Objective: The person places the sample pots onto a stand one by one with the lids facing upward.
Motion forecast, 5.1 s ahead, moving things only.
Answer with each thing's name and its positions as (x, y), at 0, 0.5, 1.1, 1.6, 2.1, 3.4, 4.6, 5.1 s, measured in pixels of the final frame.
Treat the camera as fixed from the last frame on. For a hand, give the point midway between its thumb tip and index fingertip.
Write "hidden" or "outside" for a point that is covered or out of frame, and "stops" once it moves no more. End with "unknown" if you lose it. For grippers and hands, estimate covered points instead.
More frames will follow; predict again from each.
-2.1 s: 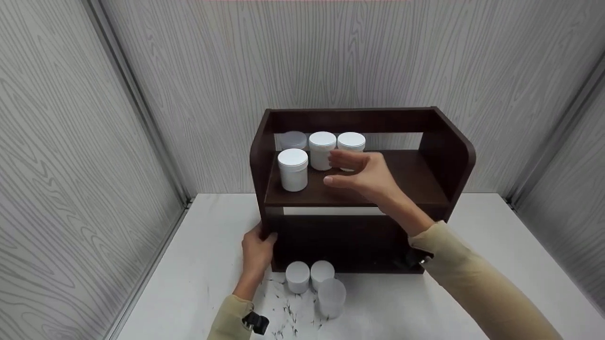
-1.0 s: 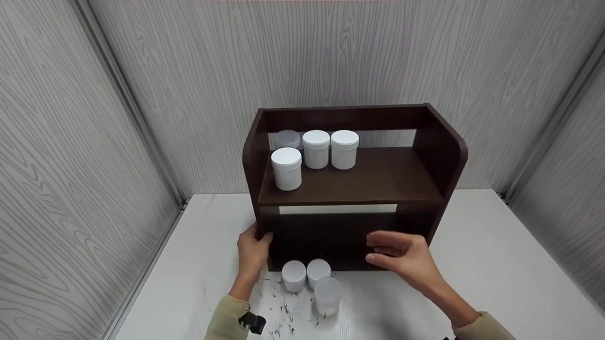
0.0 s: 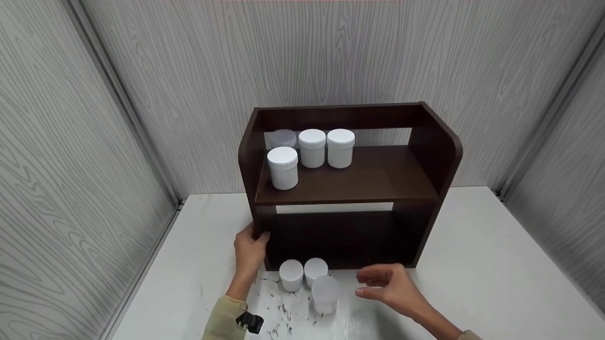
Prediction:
right hand: (352, 278) (351, 284) (346, 284) (341, 281) (335, 280) (325, 284) (329, 283) (331, 284)

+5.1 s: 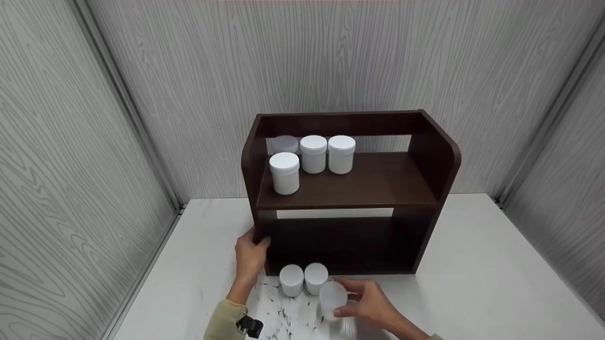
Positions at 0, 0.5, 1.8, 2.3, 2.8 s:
translucent plastic pot: (333, 300) (334, 302) (344, 278) (348, 266) (348, 251)
right hand: (331, 289) (332, 290) (341, 266) (345, 254) (346, 238)

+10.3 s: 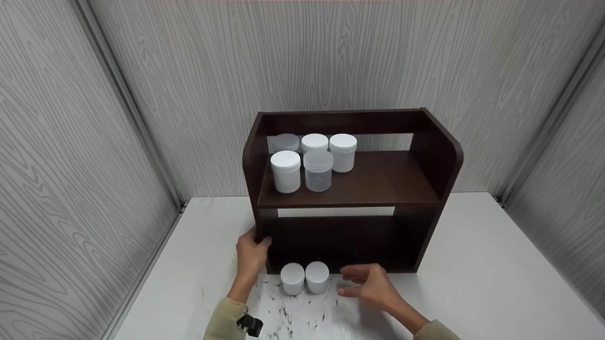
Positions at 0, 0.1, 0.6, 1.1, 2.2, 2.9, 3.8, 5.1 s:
small white lidded pot: (318, 278) (318, 278) (318, 278) (317, 277) (319, 278) (319, 279) (321, 279) (333, 280)
right hand: (336, 274) (333, 274) (323, 268) (317, 266) (315, 268) (315, 268) (317, 269) (329, 271)

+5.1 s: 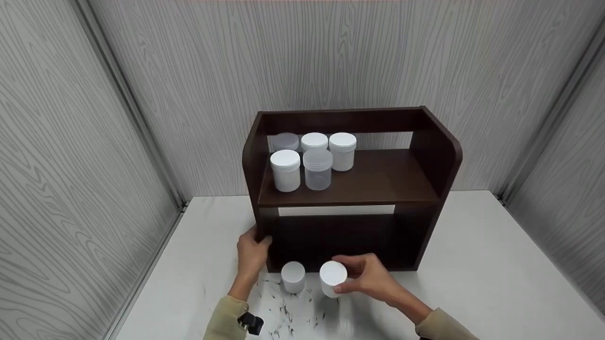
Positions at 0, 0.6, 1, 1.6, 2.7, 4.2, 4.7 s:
small white lidded pot: (333, 279) (340, 272) (344, 258) (349, 243) (352, 204) (348, 170) (348, 170)
right hand: (329, 269) (334, 262) (340, 248) (346, 231) (350, 192) (344, 156) (343, 157)

